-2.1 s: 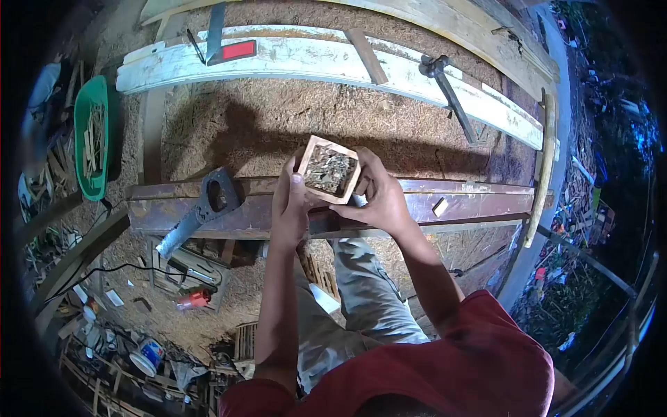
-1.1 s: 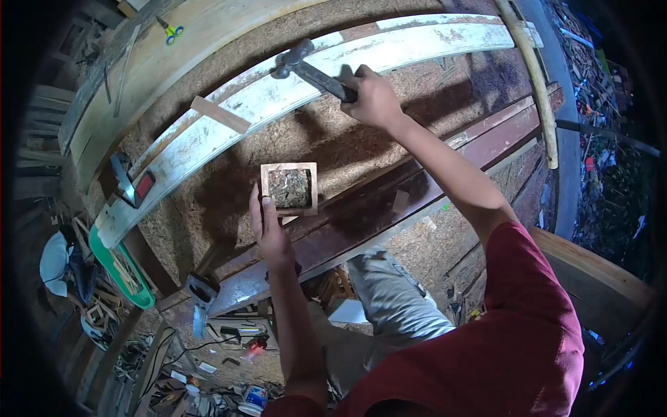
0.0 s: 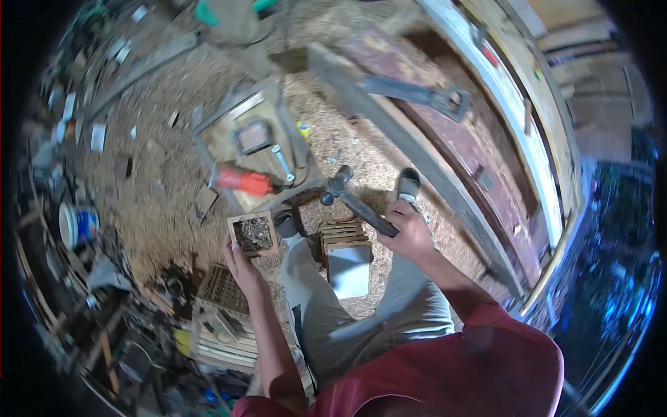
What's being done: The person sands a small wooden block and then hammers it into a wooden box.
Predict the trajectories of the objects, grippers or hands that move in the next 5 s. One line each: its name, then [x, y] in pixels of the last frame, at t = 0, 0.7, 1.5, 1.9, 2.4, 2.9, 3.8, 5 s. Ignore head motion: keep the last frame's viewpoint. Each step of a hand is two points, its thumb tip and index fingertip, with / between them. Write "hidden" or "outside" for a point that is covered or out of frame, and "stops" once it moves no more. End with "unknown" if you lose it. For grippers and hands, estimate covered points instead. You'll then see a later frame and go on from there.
square wooden box of nails: [253, 235] [242, 201] [209, 206] [207, 251] [228, 244] [244, 208] [246, 206] [254, 204]
ball-peen hammer: [357, 205] [312, 146] [295, 162] [303, 166] stops
dark wooden box with pale inset: [252, 137] [252, 137] [252, 137] [252, 137] [252, 137] [252, 137] [244, 139] [239, 161]
left hand: [233, 245]/[232, 231] [227, 213]/[227, 206] [194, 222]/[195, 213] [200, 264]/[202, 255] [211, 257]/[213, 243] [232, 216]/[230, 211] [231, 209]/[225, 206] [240, 181]/[223, 185]
right hand: [383, 234]/[388, 225] [328, 166]/[330, 160] [306, 176]/[309, 165] [303, 216]/[293, 205] [267, 164]/[261, 160] [256, 176]/[252, 168] [259, 151]/[244, 132] [244, 164]/[244, 163]

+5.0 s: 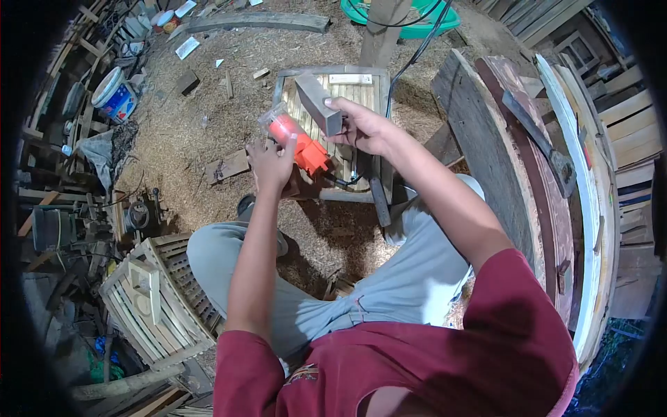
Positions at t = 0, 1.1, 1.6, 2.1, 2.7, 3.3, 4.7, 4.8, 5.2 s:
dark wooden box with pale inset: [318, 103] [379, 53] [386, 46] [400, 43] [342, 60] [299, 51] [285, 107] [299, 107] [339, 89]
orange electric trim router: [297, 142] [320, 104] [321, 85] [326, 90] [330, 82] stops
small pale wooden block: hidden hidden hidden hidden hidden [347, 109] [361, 94] [368, 87] [394, 84]
left hand: [295, 141]/[271, 139] [302, 79]/[310, 89] [308, 71]/[306, 83] [314, 80]/[312, 98] [313, 52]/[333, 66] [271, 45]/[287, 47] [251, 93]/[269, 100] [262, 89]/[283, 96] [310, 81]/[330, 81]
right hand: [327, 99]/[322, 110] [394, 47]/[377, 55] [398, 42]/[385, 50] [401, 41]/[394, 52] [345, 82]/[363, 49] [342, 117]/[344, 103] [360, 106]/[359, 83] [367, 99]/[367, 76] [394, 98]/[395, 75]

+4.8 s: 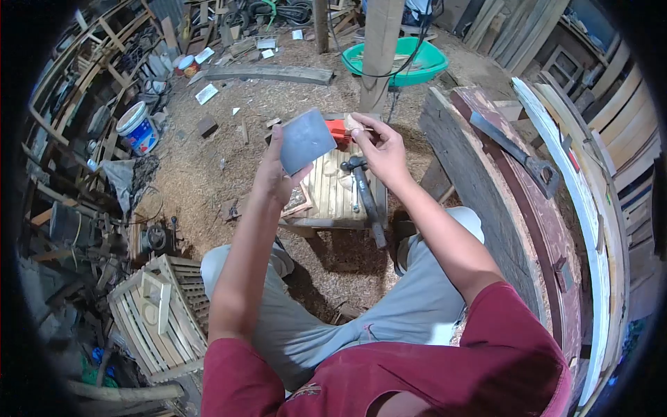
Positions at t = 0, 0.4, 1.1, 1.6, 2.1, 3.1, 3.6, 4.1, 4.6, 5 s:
dark wooden box with pale inset: [303, 142] [335, 127] [349, 124] [351, 113] [353, 119] [345, 124] [342, 124] [341, 122] [341, 125] [341, 134]
small pale wooden block: [353, 123] [374, 119] [375, 129] [368, 127] [370, 134] [361, 137] stops
left hand: [275, 124]/[291, 133] [310, 119]/[326, 121] [329, 124]/[340, 111] [340, 120]/[333, 98] [342, 125]/[335, 103] [334, 127]/[325, 109] [331, 127]/[323, 110] [331, 125]/[322, 111] [332, 125]/[321, 113] [331, 128]/[326, 121]
right hand: [353, 132]/[352, 114] [374, 130]/[374, 112] [381, 146]/[379, 130] [376, 141]/[373, 125] [383, 145]/[371, 130] [367, 152]/[368, 136] [365, 150]/[367, 135] [365, 150]/[367, 135] [364, 152]/[366, 135] [363, 165]/[362, 134]

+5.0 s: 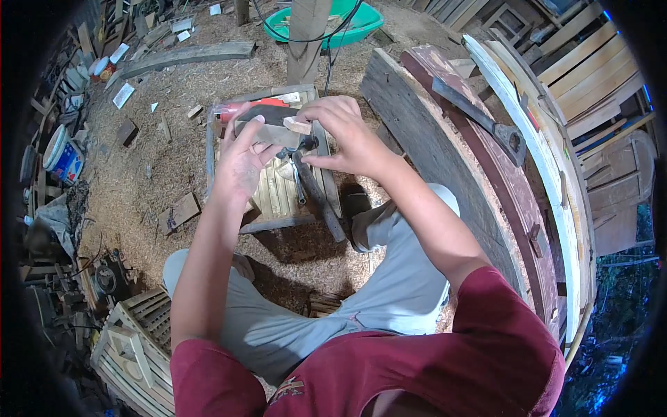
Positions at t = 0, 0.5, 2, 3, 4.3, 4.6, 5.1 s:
dark wooden box with pale inset: [272, 124] [286, 138] [287, 167] [293, 173] [307, 169] [309, 164] [321, 152]
small pale wooden block: [297, 125] [305, 124] [310, 124] [313, 130] [315, 126] [317, 130] [321, 136]
left hand: [258, 118]/[251, 108] [259, 122]/[280, 131] [272, 144]/[283, 131] [276, 150]/[287, 133] [283, 155]/[296, 132] [283, 156]/[298, 131] [288, 160]/[305, 134]
right hand: [307, 160]/[302, 121] [307, 153]/[310, 119] [319, 140]/[302, 116] [322, 143]/[304, 124] [327, 175]/[318, 125] [329, 173]/[320, 123] [333, 175]/[329, 129]

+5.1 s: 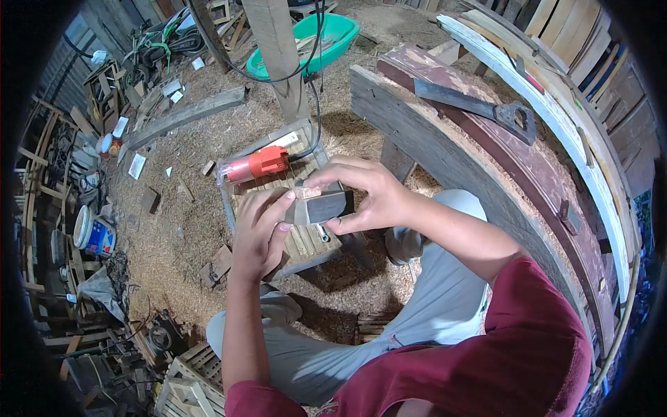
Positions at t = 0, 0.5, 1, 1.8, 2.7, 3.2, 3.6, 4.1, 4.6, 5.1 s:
dark wooden box with pale inset: [313, 206] [314, 202] [310, 196] [311, 205] [308, 222] stops
right hand: [331, 224]/[312, 184] [332, 230]/[312, 196] [335, 225]/[323, 199] [331, 229]/[305, 195] [326, 223]/[302, 176] [325, 220]/[300, 174] [326, 219]/[302, 173] [325, 219]/[301, 174] [326, 216]/[300, 174] [325, 216]/[303, 169]

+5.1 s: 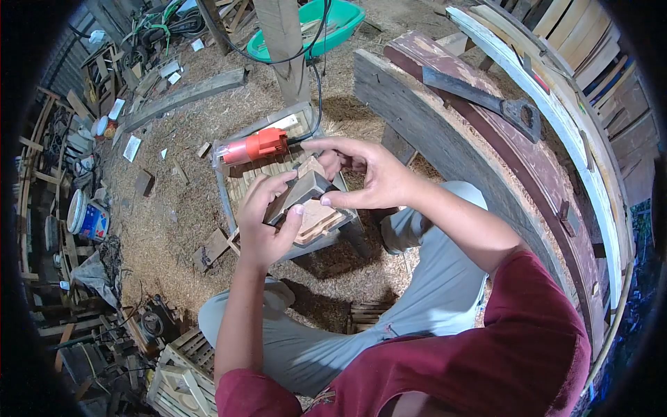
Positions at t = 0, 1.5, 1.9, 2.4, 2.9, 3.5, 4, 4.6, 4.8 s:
right hand: [326, 202]/[305, 151] [320, 195]/[307, 162] [321, 176]/[305, 163] [321, 173]/[303, 156] [322, 175]/[304, 155] [321, 174]/[301, 153] [322, 174]/[303, 153] [321, 197]/[309, 159] [322, 197]/[311, 161]

